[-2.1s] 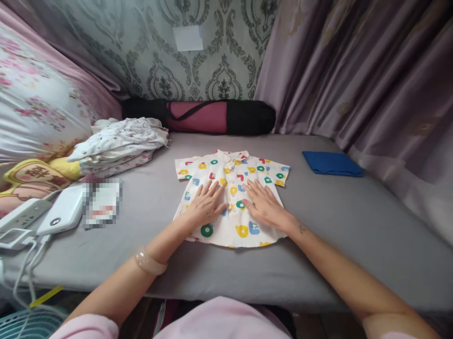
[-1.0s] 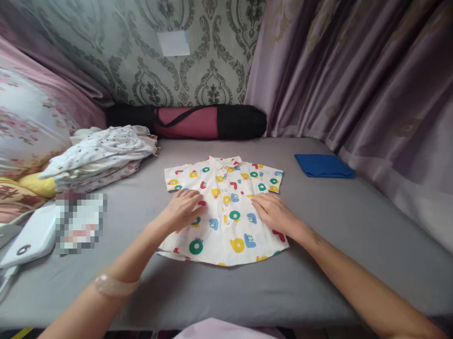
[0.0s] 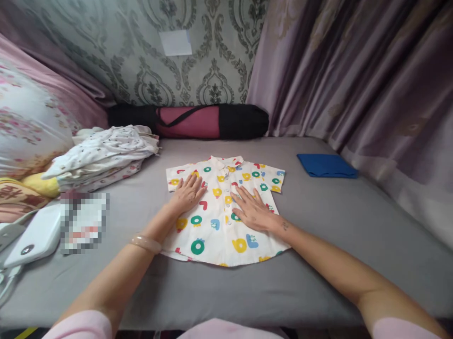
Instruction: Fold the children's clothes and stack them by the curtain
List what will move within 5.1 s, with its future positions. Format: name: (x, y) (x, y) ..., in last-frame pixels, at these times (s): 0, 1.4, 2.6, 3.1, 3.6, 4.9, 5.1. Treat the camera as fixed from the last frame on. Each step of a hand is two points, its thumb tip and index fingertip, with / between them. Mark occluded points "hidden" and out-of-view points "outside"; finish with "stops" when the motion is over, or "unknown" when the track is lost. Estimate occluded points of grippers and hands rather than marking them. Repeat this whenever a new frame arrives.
left hand: (204, 189)/(201, 179) (288, 182)/(282, 179) (252, 155)/(249, 154) (229, 162)/(226, 164) (230, 169)/(231, 162) (228, 172)/(237, 166) (234, 174)/(241, 170)
right hand: (234, 210)/(231, 194) (287, 231)/(291, 240) (270, 232)/(271, 235) (268, 251)/(251, 246) (263, 223)/(255, 229) (234, 180)/(235, 169) (233, 192)/(237, 180)

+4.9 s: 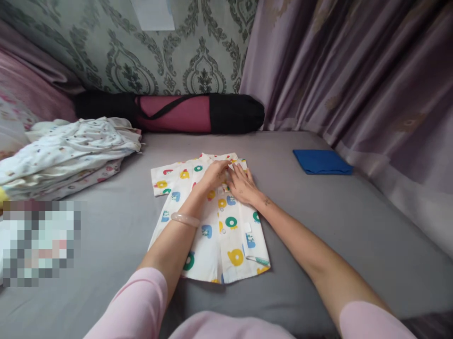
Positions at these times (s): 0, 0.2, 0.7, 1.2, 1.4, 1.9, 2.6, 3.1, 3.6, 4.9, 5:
white children's shirt with colorful letter print: (215, 217) (215, 217) (215, 217) (215, 217) (215, 217) (215, 217) (215, 217) (215, 217) (209, 219) (226, 216) (223, 218)
left hand: (221, 171)/(231, 164) (227, 173)/(235, 169) (237, 180)/(236, 172) (236, 173)/(235, 171) (241, 161)/(241, 163) (238, 154)/(240, 157) (167, 264)/(168, 236) (158, 244)/(152, 253) (154, 242)/(152, 252) (204, 256)/(204, 253) (205, 256)/(205, 250)
right hand: (228, 180)/(229, 167) (227, 194)/(231, 179) (235, 256)/(235, 226) (238, 231)/(237, 209) (221, 269)/(215, 236) (216, 325)/(208, 295) (188, 240)/(189, 215) (156, 181)/(158, 185) (155, 177)/(155, 176) (232, 164)/(232, 160) (224, 163)/(221, 157)

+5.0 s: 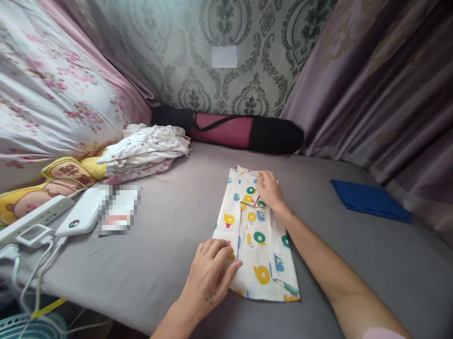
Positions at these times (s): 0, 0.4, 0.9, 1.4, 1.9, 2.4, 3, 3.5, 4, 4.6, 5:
left hand: (235, 262)/(235, 256) (224, 259)/(235, 249) (227, 260)/(236, 250) (228, 261)/(237, 251) (228, 263)/(238, 258) (211, 246)/(217, 241) (195, 240)/(200, 235) (195, 240)/(200, 234) (231, 283)/(237, 256) (226, 286)/(235, 257) (209, 269)/(231, 264)
right hand: (259, 179)/(257, 173) (241, 184)/(238, 176) (258, 179)/(264, 172) (231, 179)/(230, 170) (227, 180)/(228, 170) (219, 204)/(221, 189) (209, 237)/(210, 215) (199, 293)/(196, 253) (266, 267)/(264, 237) (284, 303)/(275, 259) (300, 291)/(275, 271)

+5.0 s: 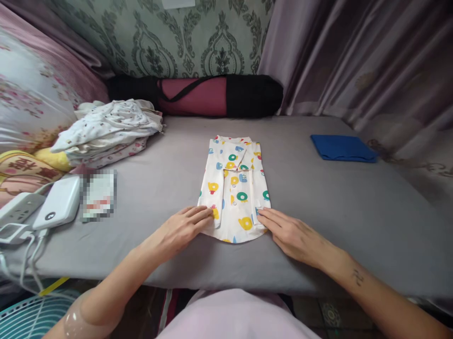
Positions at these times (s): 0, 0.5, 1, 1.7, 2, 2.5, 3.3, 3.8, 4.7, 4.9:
white children's shirt with colorful letter print: (234, 188) (234, 189) (236, 168) stops
left hand: (196, 228)/(216, 221) (196, 213)/(217, 206) (207, 189)/(209, 193) (206, 182)/(206, 173) (206, 182)/(209, 170) (217, 190)/(218, 177) (203, 185)/(204, 175) (192, 181)/(198, 173) (207, 191)/(215, 182) (207, 191)/(215, 183)
right hand: (277, 230)/(256, 219) (273, 215)/(255, 204) (269, 193)/(263, 199) (266, 182)/(266, 174) (264, 181)/(258, 171) (251, 191)/(241, 178) (229, 187)/(220, 175) (201, 191)/(196, 177) (232, 173)/(227, 160) (239, 176)/(237, 163)

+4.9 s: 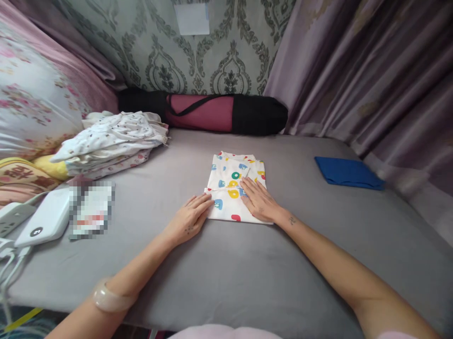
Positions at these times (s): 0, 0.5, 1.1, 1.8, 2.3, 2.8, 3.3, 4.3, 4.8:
white children's shirt with colorful letter print: (238, 187) (238, 187) (238, 184) (241, 207) (243, 195) (240, 188) stops
left hand: (208, 212)/(217, 202) (213, 222)/(216, 205) (214, 205)/(218, 203) (194, 233)/(219, 224) (210, 194)/(211, 196) (214, 174)/(217, 175) (214, 175)/(212, 169) (226, 188)/(218, 174) (210, 189)/(209, 179)
right hand: (243, 197)/(240, 182) (258, 205)/(254, 187) (267, 219)/(255, 203) (290, 242)/(263, 227) (277, 198)/(270, 198) (264, 176)/(264, 181) (271, 178)/(270, 178) (250, 187)/(252, 175) (254, 184)/(255, 172)

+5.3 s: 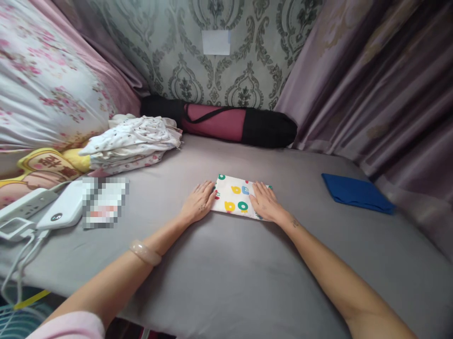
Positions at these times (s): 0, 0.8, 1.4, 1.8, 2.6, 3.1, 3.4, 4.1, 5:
white children's shirt with colorful letter print: (241, 198) (241, 198) (241, 198) (241, 198) (245, 198) (245, 196) (249, 179) (245, 192) (243, 191)
left hand: (216, 193)/(216, 184) (214, 192)/(215, 184) (211, 189)/(213, 184) (214, 184)/(212, 187) (226, 188)/(221, 186) (226, 181)/(223, 177) (227, 166)/(226, 157) (210, 196)/(224, 198) (221, 196)/(226, 197)
right hand: (252, 195)/(253, 185) (229, 192)/(231, 181) (213, 192)/(214, 181) (264, 177)/(259, 176) (263, 186)/(270, 193) (265, 189)/(264, 187) (276, 176)/(275, 172) (280, 205)/(268, 206) (246, 188)/(246, 179)

